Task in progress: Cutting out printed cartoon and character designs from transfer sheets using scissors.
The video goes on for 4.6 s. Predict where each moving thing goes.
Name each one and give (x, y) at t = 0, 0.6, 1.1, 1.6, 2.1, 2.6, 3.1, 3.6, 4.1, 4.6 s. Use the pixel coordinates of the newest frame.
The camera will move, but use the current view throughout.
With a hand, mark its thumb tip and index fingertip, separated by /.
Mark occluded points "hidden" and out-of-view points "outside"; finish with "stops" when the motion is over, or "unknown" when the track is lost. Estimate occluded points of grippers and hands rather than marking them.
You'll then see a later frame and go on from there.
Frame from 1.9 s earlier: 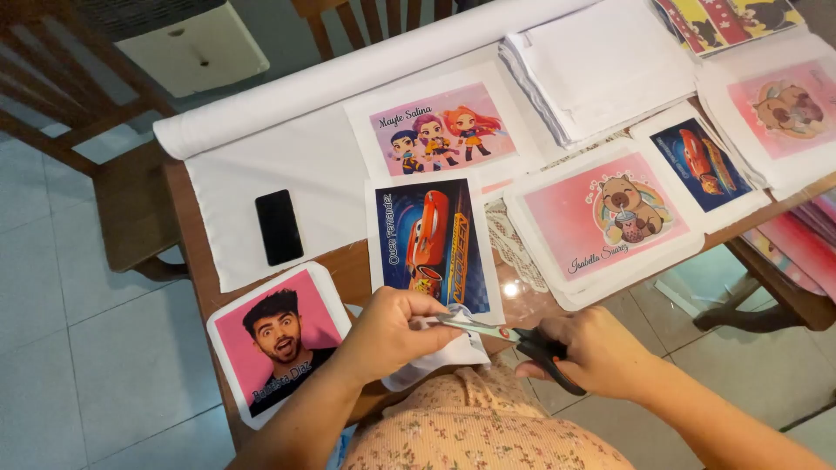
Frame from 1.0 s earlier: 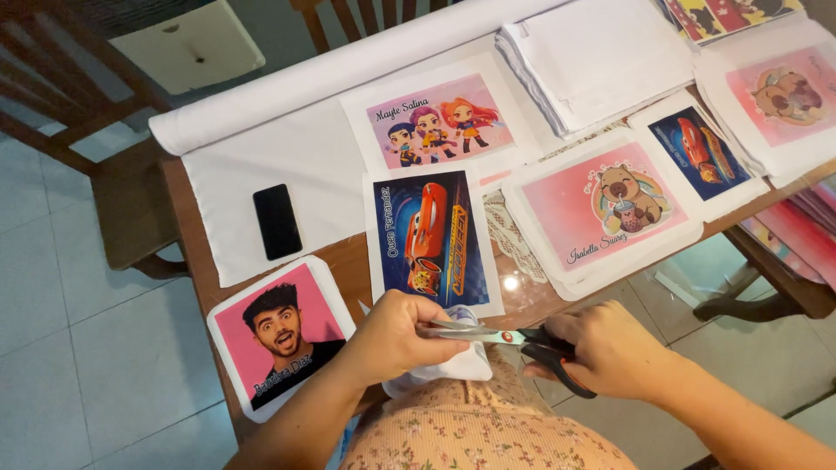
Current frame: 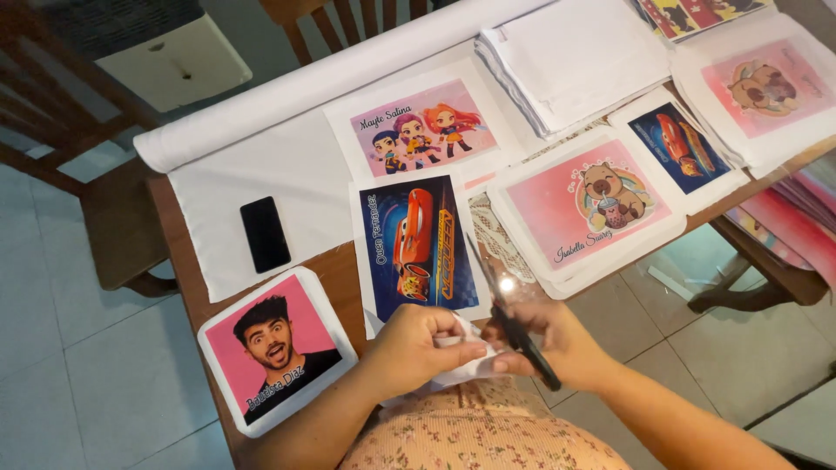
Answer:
black-handled scissors: (504, 317) (638, 267) (513, 319) (504, 317) (510, 319) (522, 323) (526, 329) (526, 337) (524, 337) (499, 331)
"Paula" purple cartoon print sheet: (460, 362) (494, 311) (442, 342) (448, 348) (448, 350) (450, 354) (449, 357) (458, 366) stops
left hand: (485, 349)/(467, 355) (410, 310)/(414, 307) (458, 312)/(470, 309) (470, 329)/(481, 325) (469, 326)/(474, 328) (464, 336)/(462, 336) (466, 336)/(470, 326) (474, 349)/(463, 350) (476, 349)/(465, 356) (476, 345)/(489, 337)
right hand: (494, 370)/(489, 345) (585, 290)/(598, 293) (513, 373)/(521, 324) (501, 369)/(539, 335) (512, 362)/(549, 333) (527, 359)/(562, 334) (532, 375)/(575, 341) (534, 381)/(578, 348) (535, 365)/(580, 345) (490, 371)/(520, 359)

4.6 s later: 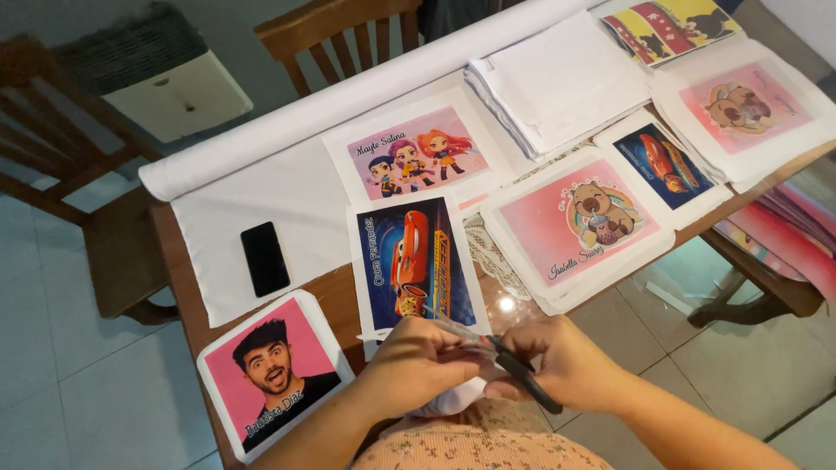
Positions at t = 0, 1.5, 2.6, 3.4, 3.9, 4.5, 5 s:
black-handled scissors: (496, 352) (733, 310) (516, 343) (530, 347) (531, 352) stops
"Paula" purple cartoon print sheet: (457, 392) (537, 333) (454, 364) (453, 369) (456, 381) (455, 389) (458, 394)
left hand: (475, 367)/(487, 359) (398, 305)/(400, 300) (482, 338)/(484, 334) (470, 344)/(468, 350) (478, 357)/(487, 349) (482, 371)/(476, 365) (482, 369)/(466, 373)
right hand: (488, 393)/(518, 379) (672, 331)/(678, 321) (508, 395)/(540, 363) (530, 383)/(576, 367) (531, 391)/(578, 371) (539, 400)/(585, 374) (546, 386)/(596, 370)

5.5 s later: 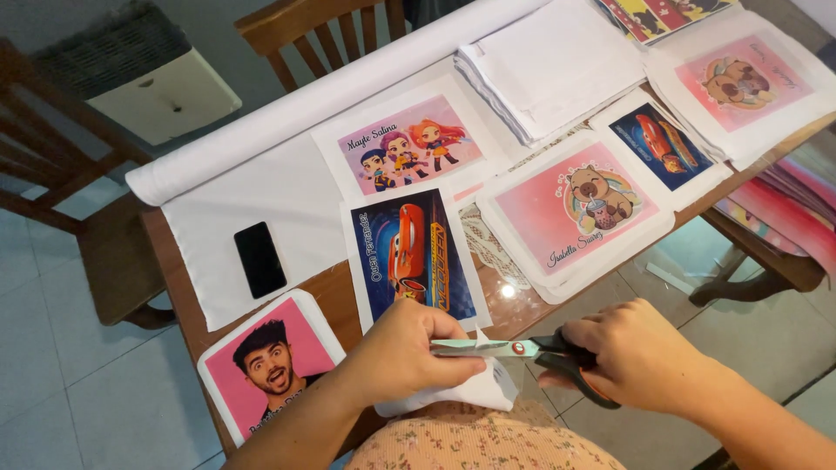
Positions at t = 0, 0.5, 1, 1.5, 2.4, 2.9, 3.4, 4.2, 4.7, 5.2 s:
black-handled scissors: (530, 350) (506, 329) (659, 279) (526, 327) (513, 328) (524, 334) (524, 338) (522, 325) (493, 306) (639, 211)
"Paula" purple cartoon print sheet: (457, 392) (450, 382) (509, 319) (454, 351) (453, 365) (448, 370) (447, 376) (449, 369) (428, 326) (491, 257)
left hand: (482, 365)/(469, 372) (491, 347)/(491, 331) (414, 312)/(421, 303) (457, 317)/(466, 320) (460, 337)/(474, 326) (456, 343)/(450, 349) (463, 348)/(459, 345) (465, 340)/(460, 338) (389, 283)/(394, 291) (467, 140)/(463, 140)
right hand: (543, 381)/(592, 360) (491, 365)/(518, 360) (611, 313)/(644, 324) (517, 382)/(544, 346) (513, 372)/(553, 347) (528, 369)/(568, 349) (528, 376)/(575, 351) (523, 369)/(515, 332) (473, 342)/(491, 339) (610, 242)/(627, 234)

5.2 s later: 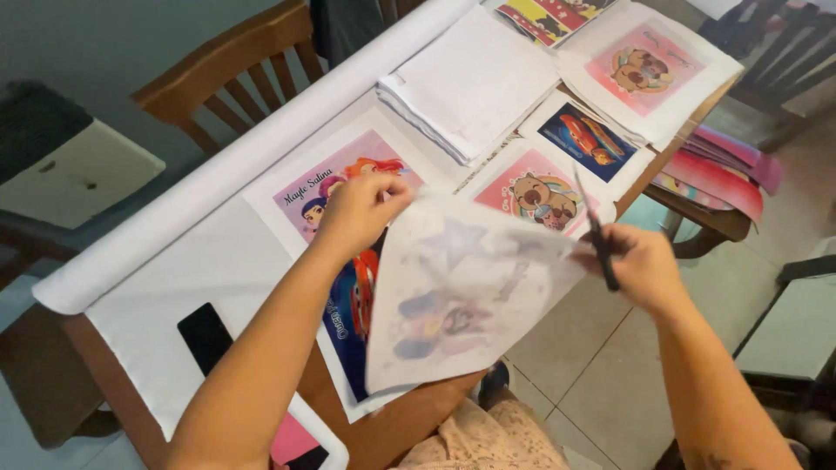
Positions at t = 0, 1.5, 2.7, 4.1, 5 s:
black-handled scissors: (594, 228) (517, 294) (526, 304) (450, 332) (480, 337)
"Paula" purple cartoon print sheet: (464, 294) (526, 219) stops
large blue Lightning McQueen print sheet: (355, 307) (355, 307) (386, 316) (375, 322) (453, 379)
left hand: (414, 196)/(409, 195) (439, 238)/(438, 225) (451, 369)/(408, 365) (380, 376)/(375, 388) (432, 365)/(440, 354)
right hand: (575, 264)/(588, 253) (545, 302)/(534, 284) (533, 322)/(542, 315) (450, 371)/(438, 336) (503, 388)/(513, 346)

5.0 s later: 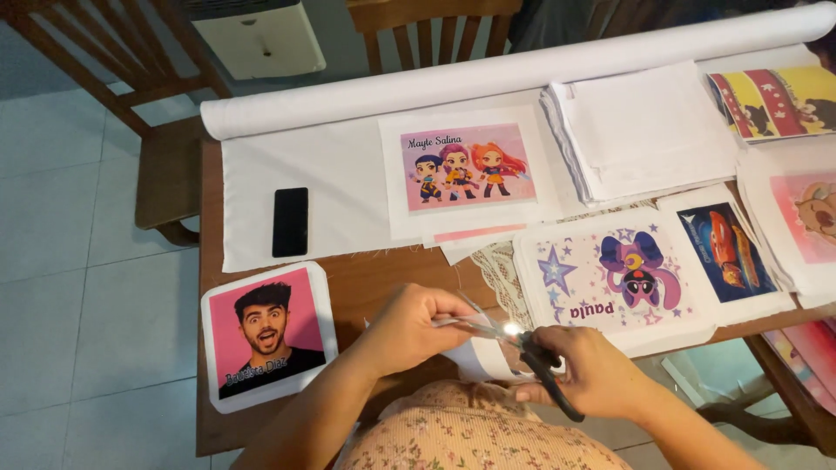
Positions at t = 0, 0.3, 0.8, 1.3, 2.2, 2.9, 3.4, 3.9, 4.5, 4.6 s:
black-handled scissors: (520, 343) (520, 341) (528, 346) (530, 352) (533, 357) (530, 356) (523, 360) (491, 344) (609, 315) (635, 306)
large blue Lightning McQueen print sheet: (481, 358) (485, 357) (479, 357) (478, 360) (482, 371) (488, 381) (491, 384) (468, 376) (481, 347) (487, 341)
left hand: (470, 335)/(482, 332) (472, 333)/(480, 332) (479, 333)/(479, 333) (482, 343)/(476, 342) (479, 356)/(474, 352) (483, 363)/(463, 366) (489, 369)/(475, 369) (482, 366)/(487, 355) (396, 355)/(394, 358) (388, 341)/(388, 344)
right hand: (516, 398)/(544, 372) (512, 391)/(550, 367) (523, 388)/(564, 372) (531, 397)/(571, 380) (539, 400)/(577, 382) (536, 389)/(576, 370) (530, 395)/(567, 374) (487, 400)/(491, 379) (575, 331)/(584, 326) (592, 326)/(605, 323)

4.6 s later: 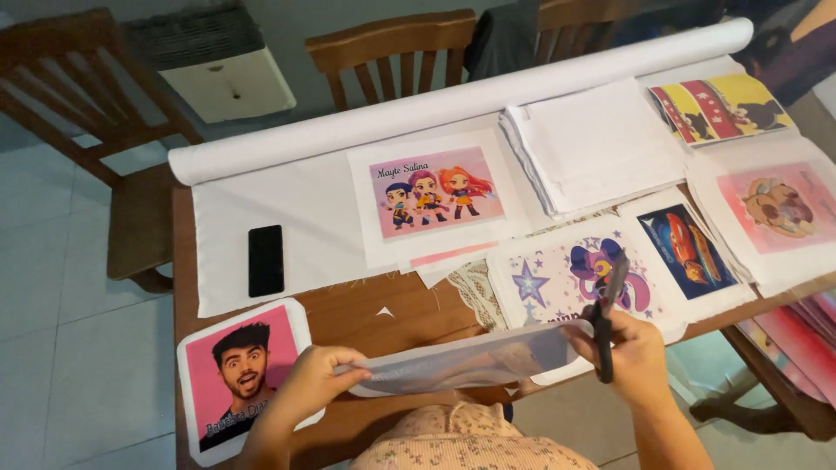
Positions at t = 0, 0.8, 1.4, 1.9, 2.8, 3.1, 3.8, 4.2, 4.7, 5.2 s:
black-handled scissors: (604, 313) (515, 352) (476, 359) (497, 363) (500, 376) (502, 375) (502, 375) (497, 373) (502, 359) (531, 327)
large blue Lightning McQueen print sheet: (468, 362) (422, 368) (417, 394) (424, 402) (417, 422) (416, 422) (422, 418) (424, 416) (432, 405) (449, 371)
left hand: (370, 373)/(371, 376) (415, 337)/(389, 360) (449, 363)/(458, 363) (449, 374)/(456, 372) (444, 396)/(440, 397) (443, 396)/(429, 400) (449, 399)/(439, 397) (451, 395)/(444, 392) (454, 388)/(456, 377) (408, 388)/(400, 385)
right hand: (566, 336)/(578, 332) (506, 392)/(514, 350) (475, 405)/(510, 373) (497, 407)/(535, 384) (503, 424)/(546, 393) (507, 411)/(548, 388) (511, 415)/(550, 383) (507, 413)/(548, 379) (501, 401)/(539, 383) (510, 362)/(522, 357)

